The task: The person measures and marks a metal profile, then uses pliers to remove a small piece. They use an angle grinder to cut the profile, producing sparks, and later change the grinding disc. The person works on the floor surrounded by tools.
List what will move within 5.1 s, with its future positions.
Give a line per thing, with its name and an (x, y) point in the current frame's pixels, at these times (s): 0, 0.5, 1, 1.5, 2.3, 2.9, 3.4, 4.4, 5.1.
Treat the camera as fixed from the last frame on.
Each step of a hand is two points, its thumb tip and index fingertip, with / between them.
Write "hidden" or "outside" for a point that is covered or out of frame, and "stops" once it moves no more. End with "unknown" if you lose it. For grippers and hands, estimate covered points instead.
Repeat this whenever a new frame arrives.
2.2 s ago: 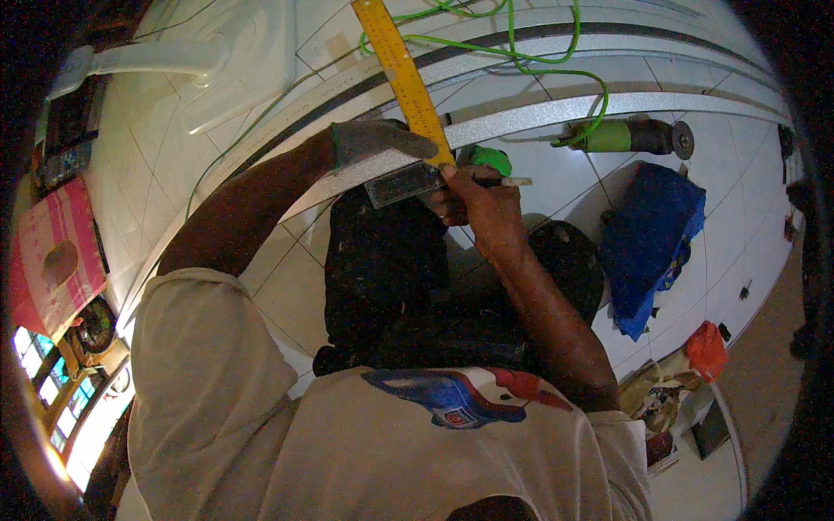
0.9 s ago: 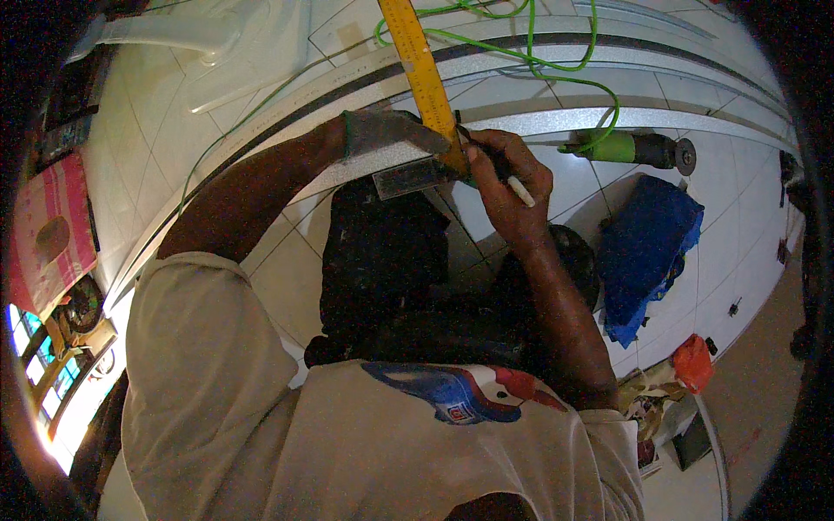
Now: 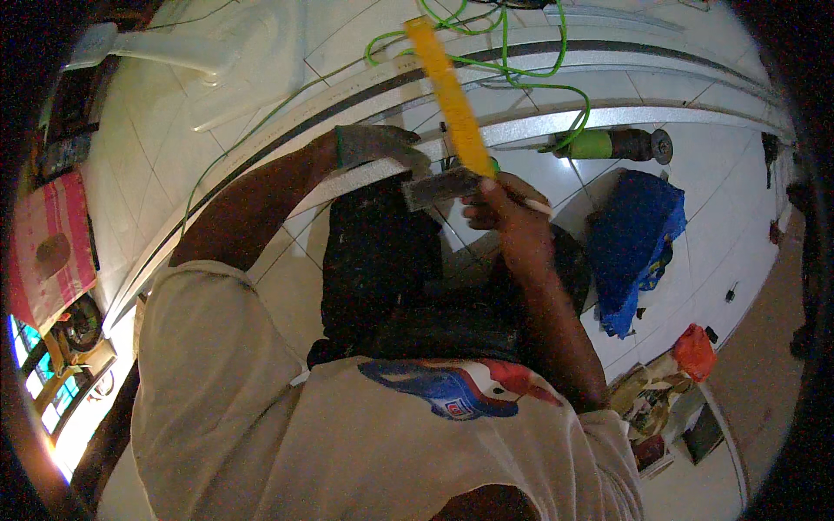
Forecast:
yellow try square: (452, 107) (720, 215) (647, 375) (613, 344) (610, 332) (617, 332) (604, 339) (613, 363) (642, 402)
black marker pen with white end: (524, 199) (675, 351) (608, 429) (588, 380) hidden hidden (574, 386) hidden hidden
long silver metal profile: (495, 133) (471, 137) (424, 117) (455, 79) (444, 95) (459, 97) (439, 105) (436, 105) (448, 119)
left hand: (427, 159)/(434, 152) (415, 180)/(412, 139) (368, 162)/(371, 146) (386, 113)/(387, 114) (403, 131)/(403, 104) (406, 130)/(402, 115) (384, 138)/(377, 135) (374, 139)/(376, 137) (389, 163)/(387, 136)
right hand: (485, 180)/(475, 179) (671, 299)/(661, 279) (619, 394)/(614, 385) (587, 356)/(586, 355) (584, 351)/(586, 351) (584, 350)/(586, 363) (569, 385)/(566, 388) (575, 362)/(576, 368) (598, 298)/(613, 276)

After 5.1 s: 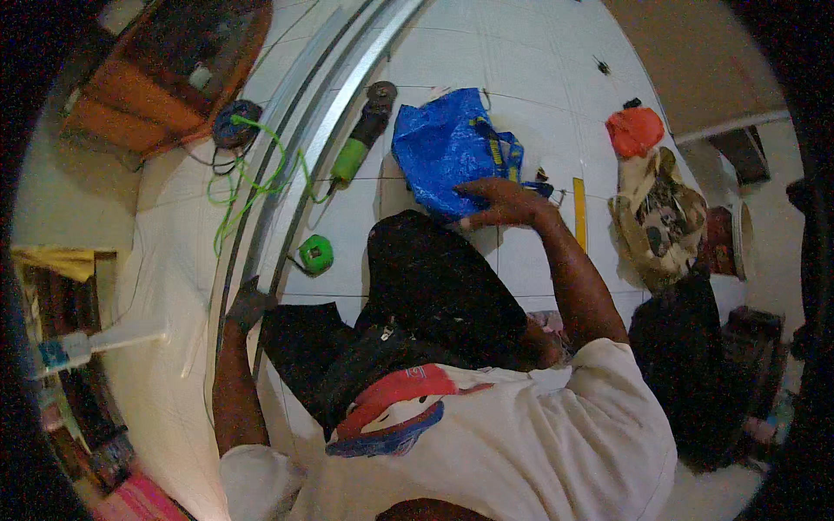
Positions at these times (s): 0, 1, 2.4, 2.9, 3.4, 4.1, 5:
blue woven bag: (450, 150) (567, 243) (531, 260) (538, 260) (536, 248) (525, 241) (548, 254)
white plastic wrapper: hidden (627, 185) (559, 226) (601, 210) hidden hidden (562, 264)
yellow-handled hand tool: hidden (504, 135) (504, 135) (504, 135) (504, 135) (498, 134) (569, 239)
left hand: (274, 299)/(264, 286) (269, 293)/(261, 270) (449, 230)/(438, 229) (471, 220)/(462, 212) (492, 200)/(480, 198) (502, 247)/(496, 238) (497, 192)/(483, 193)
right hand: (468, 213)/(466, 187) (576, 220)/(581, 208) (590, 231)/(598, 234) (634, 225)/(643, 207) (527, 243)/(529, 235) (508, 145)/(520, 140) (591, 238)/(595, 234)

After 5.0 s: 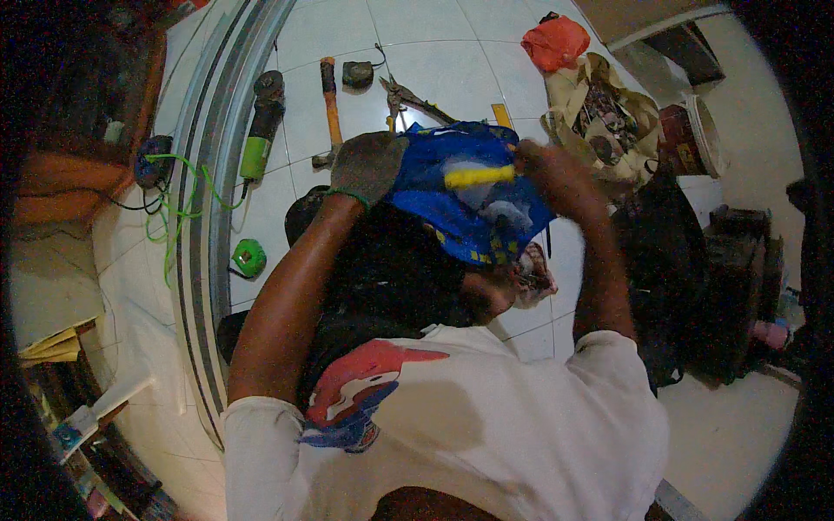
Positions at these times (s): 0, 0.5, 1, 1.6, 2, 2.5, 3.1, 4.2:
blue woven bag: (469, 195) (451, 209) (451, 190) (613, 265) (590, 308) (599, 287) stops
small bent wire piece: hidden hidden (471, 131) (471, 131) (471, 131) (469, 132) (477, 162) (489, 139)
left hand: (402, 145)/(391, 150) (396, 158)/(386, 158) (382, 164)/(376, 154) (254, 273)/(256, 260) (253, 277)/(251, 262) (249, 285)/(241, 270) stops
right hand: (519, 166)/(524, 160) (468, 183)/(468, 157) (436, 198)/(449, 178) (637, 229)/(640, 221) (613, 284)/(617, 281) (473, 145)/(480, 131) (480, 170)/(487, 167) (502, 150)/(498, 153)

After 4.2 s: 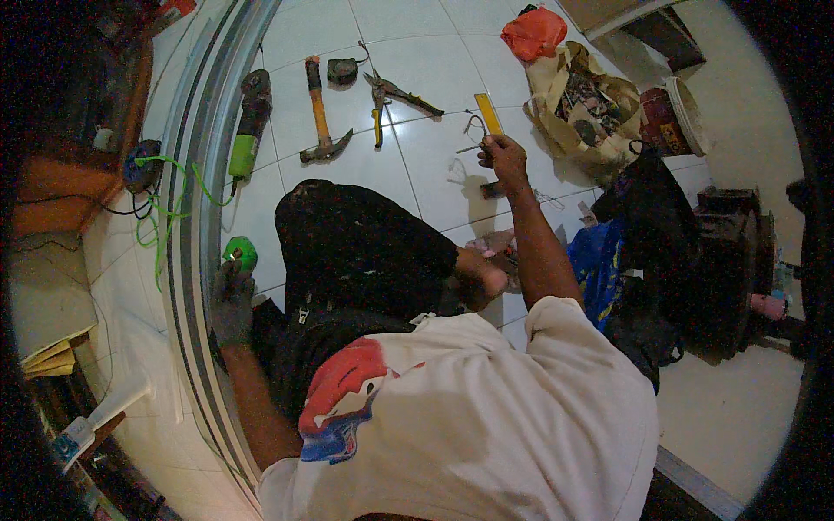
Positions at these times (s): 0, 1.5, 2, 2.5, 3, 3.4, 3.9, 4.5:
long silver metal profile: (212, 234) (212, 234) (212, 234) (217, 242) (225, 245) stops
yellow and black tin snips: (387, 96) (369, 113) (270, 134) (224, 215) (253, 271) (246, 271) (240, 274) (238, 275)
left hand: (246, 281)/(235, 263) (241, 274)/(240, 259) (226, 275)/(235, 262) (221, 290)/(205, 287) (215, 291)/(217, 291) stops
right hand: (487, 138)/(484, 142) (403, 153)/(370, 141) (295, 208)/(264, 171) (243, 260)/(228, 237) (268, 291)/(275, 271) (260, 291)/(260, 269) (255, 294)/(259, 276) (253, 293)/(255, 279)

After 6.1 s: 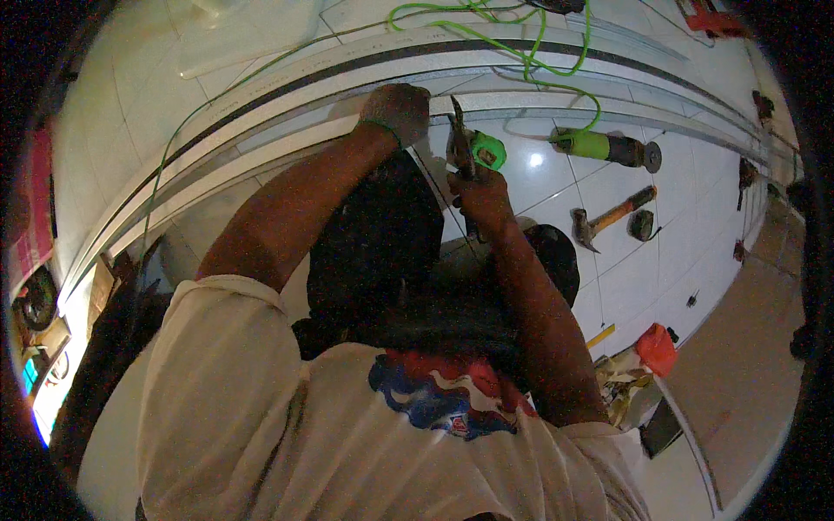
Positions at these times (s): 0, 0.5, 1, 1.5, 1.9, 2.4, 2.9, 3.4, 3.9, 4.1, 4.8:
black marker pen with white end: hidden hidden hidden hidden hidden (544, 383) (544, 328) (537, 237) (508, 103) (486, 104) (485, 109)
long silver metal profile: (463, 103) (466, 102) (468, 90) (450, 65) (439, 64) (407, 36) (420, 44) (457, 62) (454, 63) (442, 74) (446, 74)
yellow and black tin snips: (463, 154) (459, 151) (603, 238) (596, 290) (596, 286) (590, 288) stops
left hand: (416, 111)/(412, 108) (419, 112)/(415, 106) (416, 101)/(410, 94) (415, 85)/(397, 77) (399, 78)/(388, 60) (342, 53)/(337, 32) (373, 63)/(359, 37) (424, 72)/(402, 48) (427, 71)/(404, 38) (427, 72)/(400, 44) (431, 74)/(396, 60)
right hand: (448, 174)/(454, 173) (448, 169)/(452, 170) (571, 237)/(576, 224) (569, 278)/(588, 300) (562, 270)/(576, 281) (566, 289)/(581, 293) (517, 373)/(518, 378) (587, 382)/(586, 379) (476, 113)/(475, 103) (458, 106)/(457, 98) (455, 106)/(455, 100)

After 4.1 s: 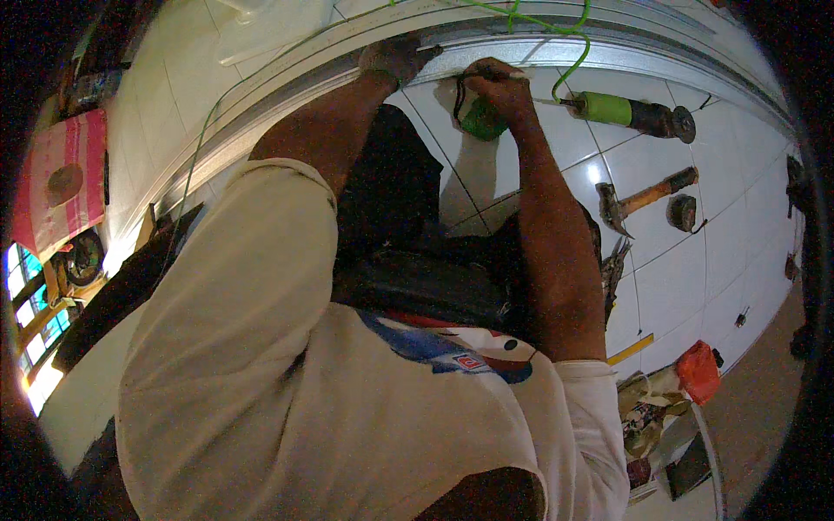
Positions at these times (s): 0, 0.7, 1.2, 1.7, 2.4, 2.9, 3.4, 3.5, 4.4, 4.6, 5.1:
black marker pen with white end: (495, 76) (493, 79) (490, 78) (490, 79) (610, 155) (597, 156) stops
long silver metal profile: (459, 55) (462, 54) (462, 55) (460, 55) (459, 53) (441, 49) (438, 45) (434, 45) (465, 51) stops
yellow and black tin snips: (615, 271) (615, 271) (615, 271) (615, 271) (615, 271) (615, 271) (610, 262) (612, 267) (440, 108) (459, 138) (459, 133)
green tape measure: (485, 119) (485, 119) (485, 119) (485, 119) (485, 119) (485, 119) (485, 119) (485, 119) (470, 133) (448, 148) (452, 146)
left hand: (441, 53)/(418, 30) (445, 54)/(416, 45) (444, 54)/(415, 39) (445, 54)/(419, 39) (424, 53)/(412, 34) (401, 58)/(397, 45) (406, 55)/(399, 37) (410, 58)/(403, 38) (425, 72)/(424, 64) stops
right hand: (467, 79)/(468, 72) (465, 79)/(467, 74) (463, 79)/(465, 75) (465, 79)/(465, 76) (576, 160)/(590, 174) (614, 208)/(632, 229) (582, 278)/(609, 288) (586, 284)/(603, 294) (485, 163)/(496, 133) (493, 201)/(509, 184) (486, 198)/(501, 192)

